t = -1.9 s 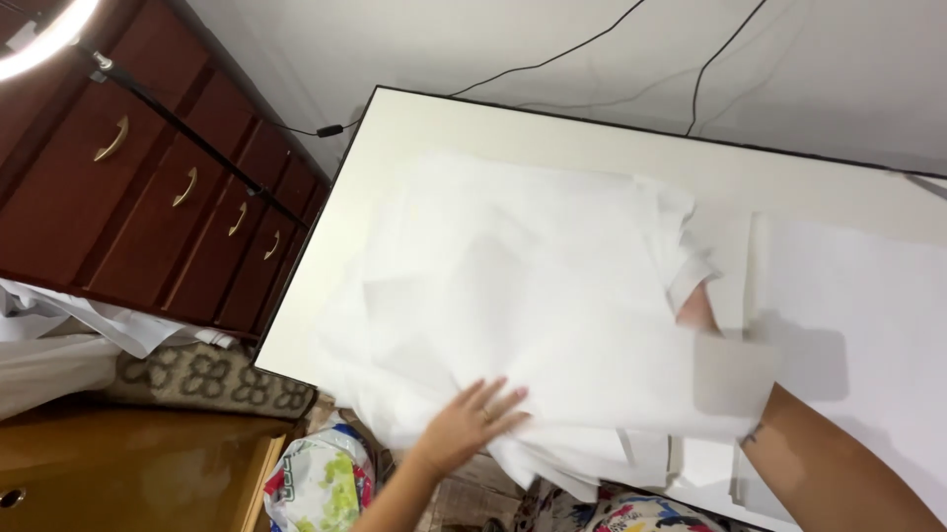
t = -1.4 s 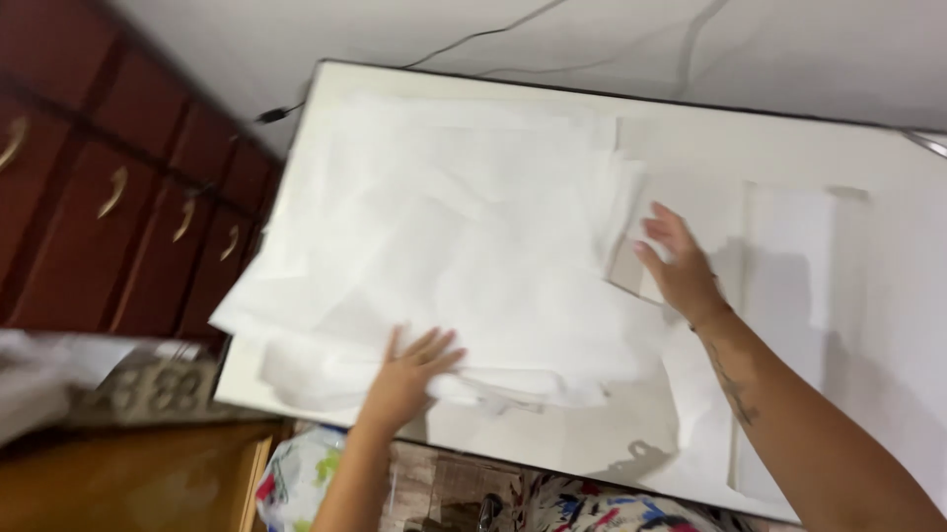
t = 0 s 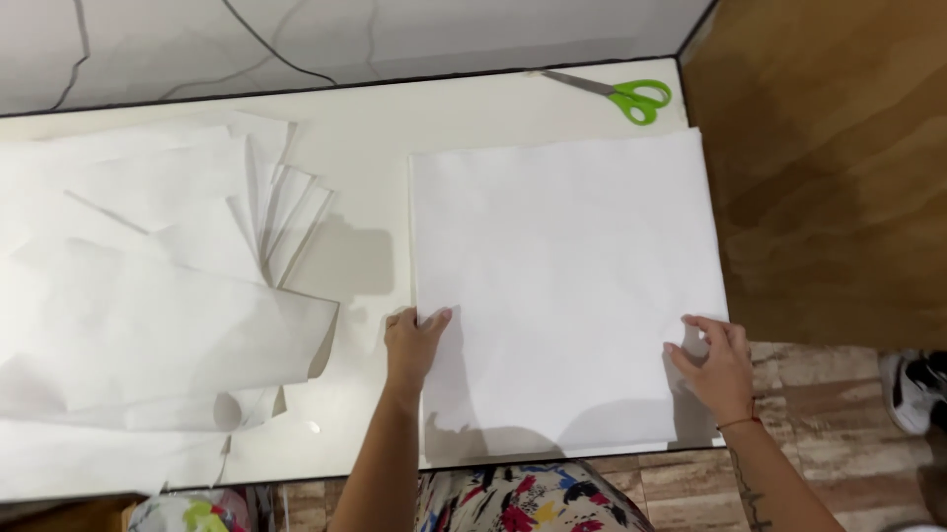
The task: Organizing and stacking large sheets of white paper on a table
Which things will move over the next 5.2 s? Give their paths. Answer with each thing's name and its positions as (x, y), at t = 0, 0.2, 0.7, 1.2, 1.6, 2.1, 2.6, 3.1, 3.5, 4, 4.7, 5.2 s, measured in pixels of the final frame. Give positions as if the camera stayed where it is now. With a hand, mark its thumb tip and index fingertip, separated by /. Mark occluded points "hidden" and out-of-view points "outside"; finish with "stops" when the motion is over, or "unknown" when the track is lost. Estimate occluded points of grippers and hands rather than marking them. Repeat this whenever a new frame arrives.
large white paper sheet: (565, 293) (569, 294) (534, 285) (542, 279) (520, 270) stops
large white paper sheet: (126, 318) (126, 318) (126, 318) (126, 318) (126, 318) (130, 334) (61, 382) (110, 422) (171, 397) (165, 393) (161, 392) (179, 390)
left hand: (453, 314)/(423, 318) (461, 311)/(425, 307) (415, 314)/(396, 305) (404, 372)/(387, 354) (344, 412)/(341, 390) (171, 428)/(199, 403) (171, 522)/(160, 523) outside outside outside outside outside/(84, 529)
right hand: (667, 349)/(687, 323) (663, 351)/(685, 323) (634, 343)/(646, 311) (642, 346)/(648, 312) (525, 314)/(514, 292) (295, 298)/(300, 297) outside outside (194, 313)/(209, 277) (232, 304)/(261, 296) (247, 318)/(272, 315) (285, 339)/(294, 317)

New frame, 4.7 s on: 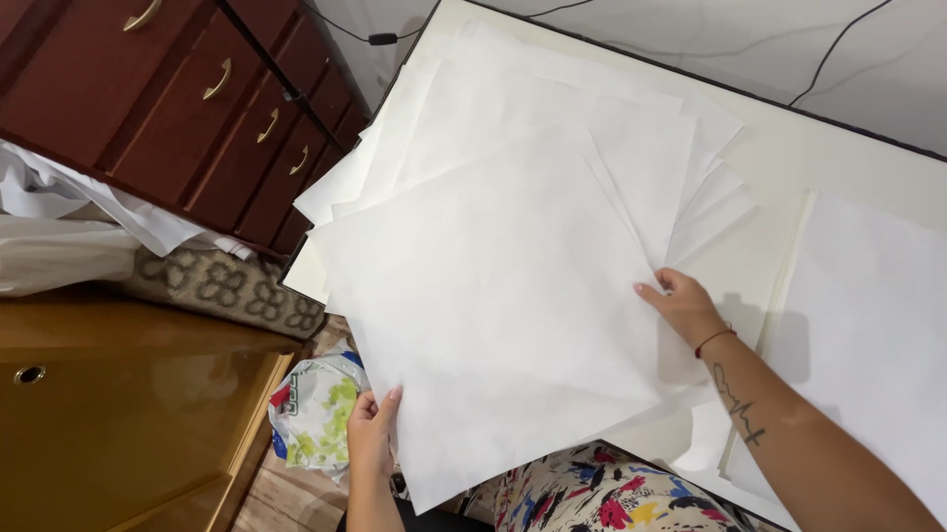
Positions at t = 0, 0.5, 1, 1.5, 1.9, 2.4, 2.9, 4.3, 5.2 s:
large white paper sheet: (496, 303) (500, 308) (503, 313) (567, 311) (914, 365) (917, 397) (898, 396) (925, 403) (888, 377)
large white paper sheet: hidden hidden hidden hidden (496, 206) (496, 206) (496, 206) (496, 206) (514, 224)
left hand: (395, 389)/(389, 401) (391, 384)/(391, 384) (387, 384)/(391, 387) (433, 366)/(429, 355) (719, 332)/(705, 312) (784, 385)/(743, 344) (764, 385)/(730, 341) (743, 441)/(731, 390) (581, 366)/(581, 324)
right hand: (637, 286)/(664, 295) (650, 320)/(661, 304) (647, 312)/(647, 313) (725, 294)/(726, 292) outside outside outside outside (609, 273)/(611, 251)

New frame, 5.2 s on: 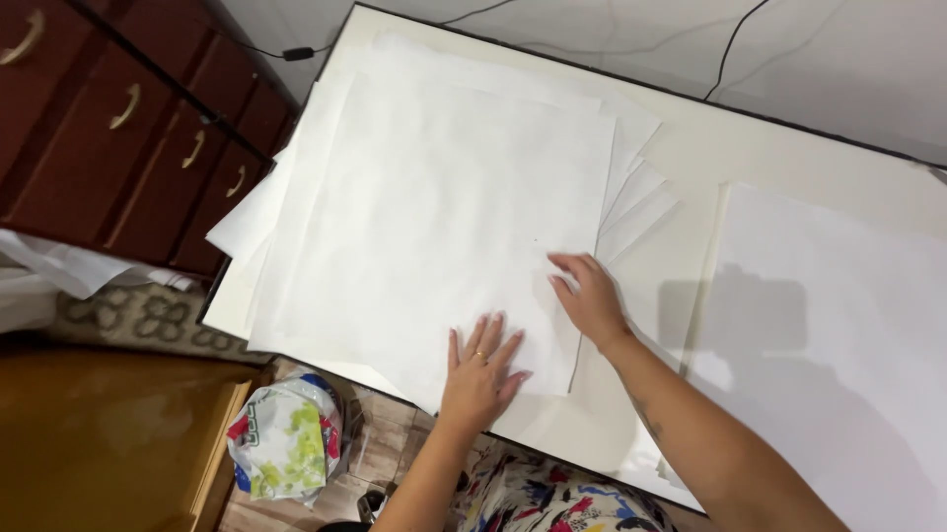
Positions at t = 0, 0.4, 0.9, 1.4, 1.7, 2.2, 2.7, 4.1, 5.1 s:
large white paper sheet: (451, 236) (453, 230) (460, 233) (449, 227) (438, 223) (433, 226) (423, 232) (517, 271) (507, 276)
left hand: (527, 376)/(525, 334) (507, 366)/(510, 336) (323, 310)/(293, 290) (296, 287)/(281, 285) (293, 298)/(276, 294) (286, 284)/(274, 282) (283, 270)/(280, 268) (359, 271)/(341, 249) (379, 264)/(371, 262)
right hand: (550, 278)/(551, 257) (535, 245)/(543, 245) (568, 321)/(583, 304) (550, 301)/(565, 295) (549, 304)/(568, 299) (541, 274)/(563, 260) (543, 240)/(552, 240) (616, 312)/(625, 309) (624, 310)/(645, 306)

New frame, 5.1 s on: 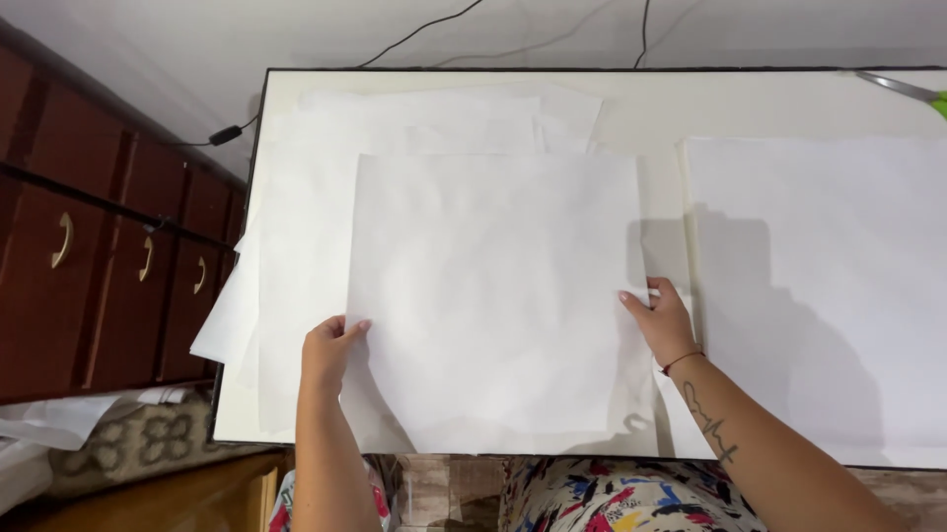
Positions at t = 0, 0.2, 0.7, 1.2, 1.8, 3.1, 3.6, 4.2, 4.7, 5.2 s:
large white paper sheet: (500, 296) (500, 298) (674, 287) (906, 295) (860, 288) (817, 288) stops
left hand: (372, 327)/(364, 327) (382, 322)/(369, 322) (527, 306)/(516, 287) (769, 313)/(746, 302) (733, 315)/(691, 277) (580, 400)/(554, 349) (538, 389)/(534, 355) (557, 417)/(546, 355) (551, 388)/(549, 383) (336, 424)/(365, 405)
right hand: (623, 295)/(641, 284) (623, 307)/(634, 297) (855, 260)/(873, 226) outside outside (838, 300)/(840, 273) (565, 349)/(570, 327) (570, 335)/(576, 321) (583, 312)/(561, 339) (548, 292)/(550, 277)

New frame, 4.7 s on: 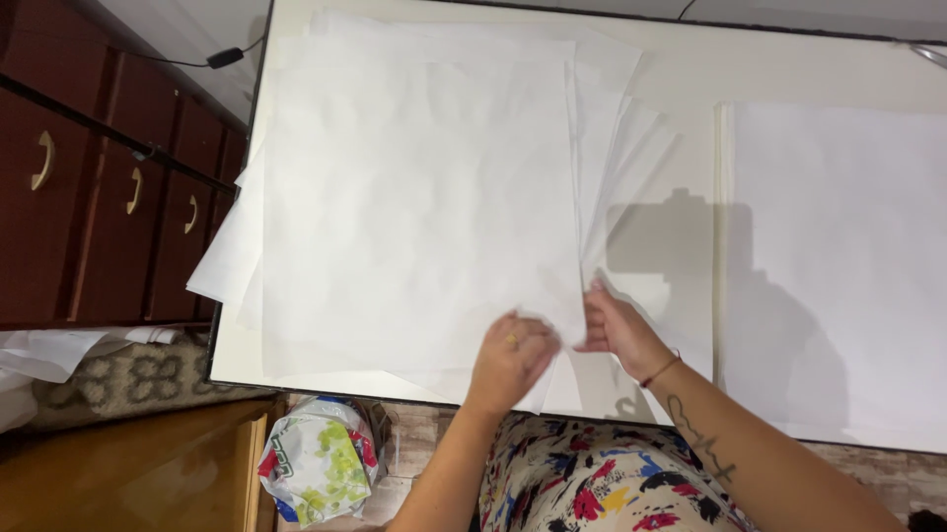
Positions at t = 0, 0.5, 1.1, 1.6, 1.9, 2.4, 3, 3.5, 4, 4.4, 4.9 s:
large white paper sheet: (422, 214) (428, 203) (436, 210) (447, 207) (429, 239) (407, 257) (413, 252) (415, 247) (673, 254) (853, 266) (832, 265)
left hand: (560, 347)/(558, 343) (337, 369)/(365, 354) (292, 275)/(279, 275) (306, 277)/(296, 271) (291, 334)/(282, 331) (281, 367)/(266, 359) (286, 362)/(284, 364) (283, 342)/(279, 350) (498, 320)/(491, 307) (735, 329)/(700, 313) (736, 333)/(710, 306)
right hand: (599, 273)/(572, 301) (564, 250)/(565, 236) (572, 261)/(576, 261) (574, 249)/(579, 251) (569, 282)/(585, 269) (560, 294)/(570, 293) (549, 244)/(558, 240) (547, 243)/(555, 238) (873, 203)/(899, 219) outside outside

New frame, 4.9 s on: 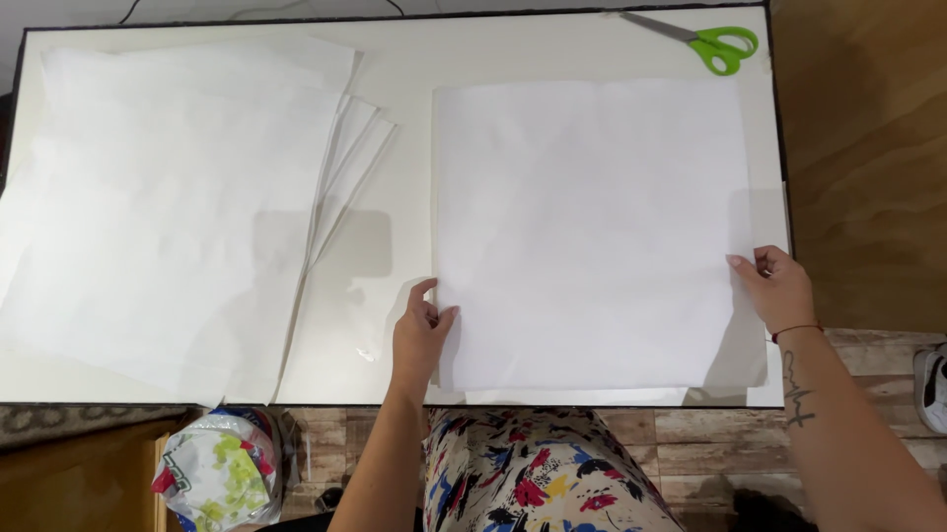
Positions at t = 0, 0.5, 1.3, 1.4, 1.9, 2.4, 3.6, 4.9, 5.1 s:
large white paper sheet: (595, 233) (595, 236) (619, 235) stops
large white paper sheet: (163, 222) (163, 222) (163, 222) (163, 222) (157, 228) (205, 204) (216, 210) (247, 211) (256, 219)
left hand: (451, 310)/(436, 286) (456, 313)/(442, 276) (251, 335)/(231, 312) (198, 337)/(177, 316) (208, 370)/(210, 339) (257, 332)/(266, 314) (58, 332)/(34, 317) (121, 283)/(125, 288) (118, 276)/(122, 282)
right hand: (732, 256)/(745, 271) (734, 257)/(749, 264) (477, 262)/(471, 246) (392, 277)/(388, 263) (292, 306)/(310, 291) (368, 256)/(395, 239) (373, 277)/(392, 266) (372, 257)/(391, 257) (380, 253)/(397, 251)

